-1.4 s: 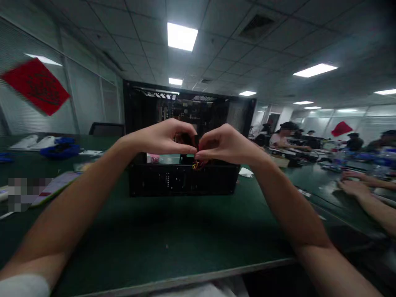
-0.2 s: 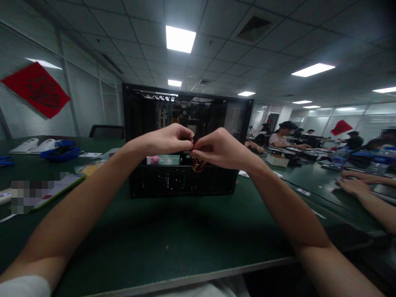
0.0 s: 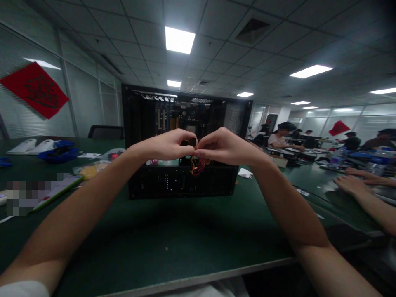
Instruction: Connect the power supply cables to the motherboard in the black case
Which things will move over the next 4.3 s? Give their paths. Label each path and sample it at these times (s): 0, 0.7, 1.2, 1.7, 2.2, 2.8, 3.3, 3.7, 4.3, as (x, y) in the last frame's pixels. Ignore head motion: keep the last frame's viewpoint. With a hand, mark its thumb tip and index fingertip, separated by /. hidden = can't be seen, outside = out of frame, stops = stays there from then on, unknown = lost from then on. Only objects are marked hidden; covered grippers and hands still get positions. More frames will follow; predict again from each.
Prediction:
bundle of multicolored power supply cables: (198, 163) (202, 162) (201, 162) (199, 164) (198, 163) (200, 161) (201, 160) (203, 162) (199, 149)
left hand: (197, 153)/(198, 154) (201, 152)/(201, 153) (203, 152)/(204, 151) (200, 150)/(202, 152) (201, 158)/(203, 153) (203, 149)/(204, 148) (199, 150)/(200, 149) (197, 155)/(199, 150) (192, 138)/(192, 136)
right hand: (193, 156)/(197, 161) (199, 153)/(201, 158) (200, 152)/(203, 156) (198, 156)/(202, 160) (199, 161)/(202, 164) (201, 155)/(203, 159) (202, 151)/(204, 157) (199, 152)/(200, 156) (191, 136)/(191, 144)

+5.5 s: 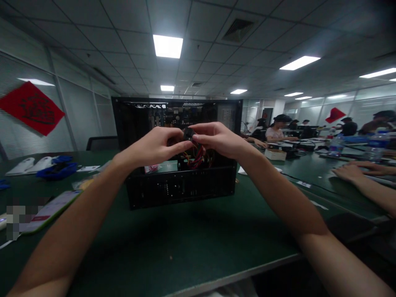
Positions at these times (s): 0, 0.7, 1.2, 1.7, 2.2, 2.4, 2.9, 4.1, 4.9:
left hand: (191, 148)/(186, 150) (196, 151)/(191, 153) (198, 157)/(188, 163) (197, 159)/(194, 161) (193, 150)/(193, 156) (188, 147)/(189, 151) (188, 148)/(189, 150) (174, 154)/(182, 149) (175, 145)/(178, 144)
right hand: (191, 140)/(183, 133) (195, 128)/(199, 134) (200, 148)/(203, 147) (197, 147)/(191, 141) (189, 134)/(187, 131) (190, 133)/(189, 130) (192, 134)/(188, 132) (192, 137)/(185, 133) (192, 137)/(185, 133)

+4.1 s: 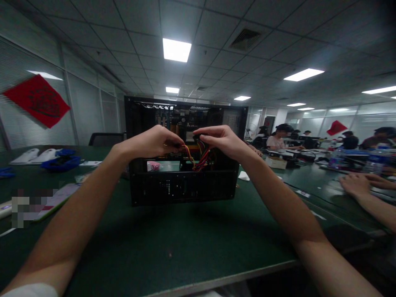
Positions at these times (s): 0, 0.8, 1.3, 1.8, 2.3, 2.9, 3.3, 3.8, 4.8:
bundle of multicolored power supply cables: (199, 156) (194, 155) (189, 158) (188, 161) (189, 161) (188, 160) (187, 160) stops
left hand: (180, 154)/(188, 149) (180, 146)/(183, 144) (188, 155)/(191, 155) (185, 157)/(185, 158) (186, 158)/(189, 156) (185, 158)/(185, 157) stops
right hand: (199, 139)/(191, 135) (197, 139)/(191, 135) (198, 154)/(188, 145) (200, 157)/(199, 160) (195, 163)/(195, 161) (194, 163)/(192, 162) (191, 159)/(191, 160) (191, 159)/(189, 159) (190, 158)/(187, 157)

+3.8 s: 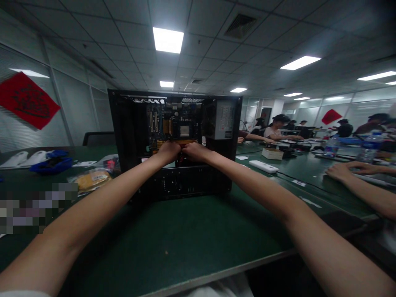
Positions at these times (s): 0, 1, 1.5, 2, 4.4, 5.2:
left hand: (179, 153)/(179, 152) (178, 153)/(179, 152) (178, 159)/(174, 158) (186, 160)/(175, 160) unknown
right hand: (187, 155)/(184, 155) (185, 154)/(182, 153) (184, 154)/(184, 155) (189, 153)/(182, 150) (182, 158)/(176, 155) (184, 158)/(178, 156)

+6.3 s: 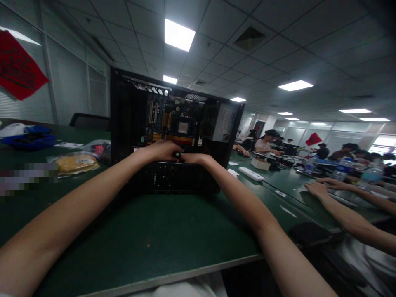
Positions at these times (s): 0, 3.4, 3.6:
right hand: (179, 167)/(175, 167) (181, 157)/(181, 154) (182, 157)/(182, 155)

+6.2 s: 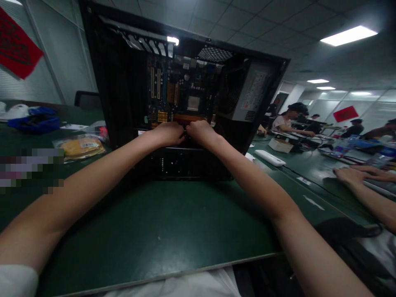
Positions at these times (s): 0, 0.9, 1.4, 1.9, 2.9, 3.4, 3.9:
bundle of multicolored power supply cables: (186, 134) (187, 137) (183, 141) (184, 137) (186, 136) (193, 143) (188, 141)
left hand: (184, 139)/(180, 138) (188, 143)/(181, 141) (183, 143)/(181, 139) (182, 141)/(178, 142) (189, 146)/(182, 151) (191, 146)/(183, 152) (184, 143)/(184, 146)
right hand: (189, 133)/(191, 134) (191, 130)/(189, 131) (184, 135)/(178, 132) (183, 129)/(177, 130) (187, 140)/(182, 144) unknown

